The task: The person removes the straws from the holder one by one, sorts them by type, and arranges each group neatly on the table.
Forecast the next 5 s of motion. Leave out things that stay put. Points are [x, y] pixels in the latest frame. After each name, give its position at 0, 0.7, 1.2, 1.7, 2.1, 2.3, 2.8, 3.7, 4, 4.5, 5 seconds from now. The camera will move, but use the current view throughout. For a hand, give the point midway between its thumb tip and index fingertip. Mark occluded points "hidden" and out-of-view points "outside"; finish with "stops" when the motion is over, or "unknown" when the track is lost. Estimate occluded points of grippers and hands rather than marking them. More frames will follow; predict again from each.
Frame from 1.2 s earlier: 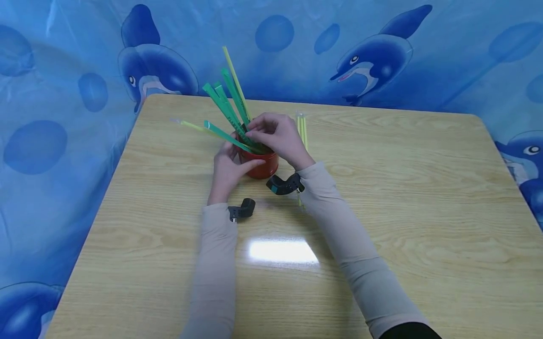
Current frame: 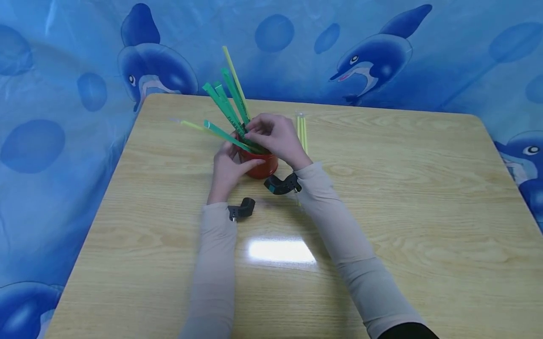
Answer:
yellow wrapped straw: [202, 129] [202, 129] [217, 134] [218, 134] [221, 134] [227, 127] [255, 110] [305, 92] [327, 86] [344, 85] [337, 88]
right hand: [250, 133] [249, 143] [247, 143] [246, 143] [248, 143] [250, 140] [265, 126] [297, 116] [311, 113] [324, 106] [326, 108]

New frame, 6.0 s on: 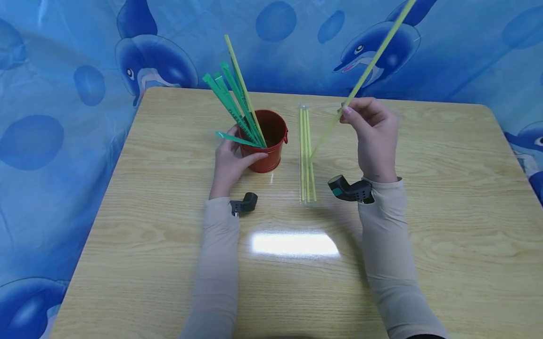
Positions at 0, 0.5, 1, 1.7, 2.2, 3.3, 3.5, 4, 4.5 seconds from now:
yellow wrapped straw: [364, 77] [335, 118] [329, 136] [318, 153] stops
right hand: [350, 107] [337, 126] [332, 135] [323, 150] [324, 151] [325, 150] [326, 148] [309, 127] [285, 110]

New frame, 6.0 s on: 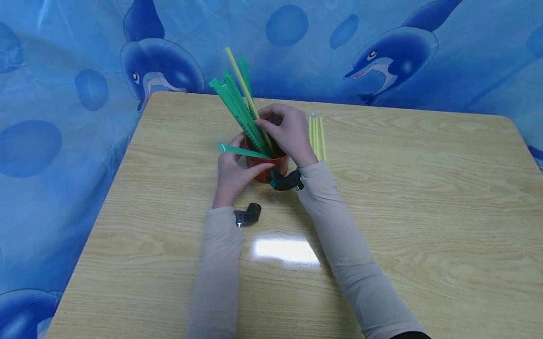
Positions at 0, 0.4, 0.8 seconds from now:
yellow wrapped straw: [249, 100] [261, 92] [274, 86]
right hand: [260, 117] [266, 114] [275, 108]

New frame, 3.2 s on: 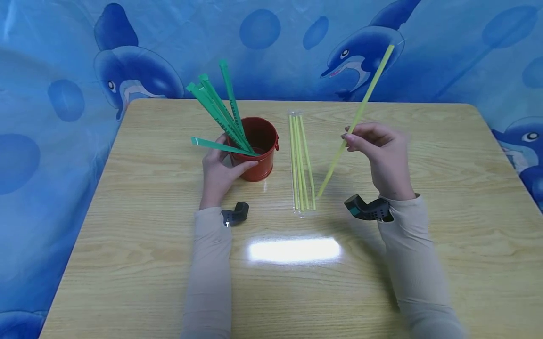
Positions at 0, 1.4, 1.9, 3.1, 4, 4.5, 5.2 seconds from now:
yellow wrapped straw: [356, 121] [320, 159] [318, 160] [316, 161] [315, 163] [313, 165] [309, 159]
right hand: [352, 133] [322, 153] [322, 155] [321, 155] [318, 156] [319, 157] [313, 152]

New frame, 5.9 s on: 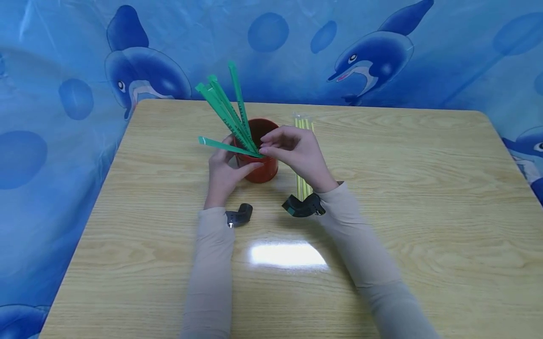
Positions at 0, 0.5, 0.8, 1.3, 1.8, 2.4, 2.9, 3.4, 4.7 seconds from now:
green wrapped straw: [231, 148] [231, 148] [230, 148] [233, 147] [251, 127] [272, 111] [288, 103] [303, 101] [336, 89]
right hand: [267, 145] [246, 148] [243, 151] [245, 152] [260, 136] [275, 123] [287, 113] [301, 108] [328, 100]

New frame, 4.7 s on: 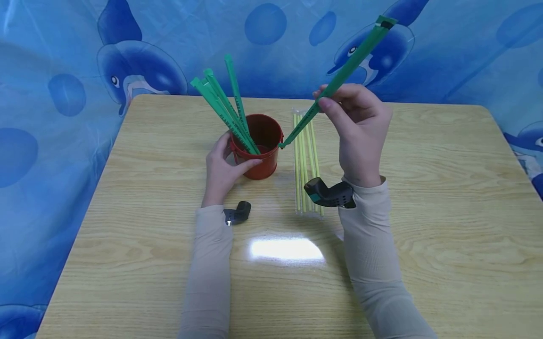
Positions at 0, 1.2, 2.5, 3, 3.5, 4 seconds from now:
green wrapped straw: [335, 84] [350, 142] [338, 161] [340, 162] [342, 167] [345, 168]
right hand: [327, 96] [351, 135] [340, 149] [344, 149] [345, 153] [349, 157]

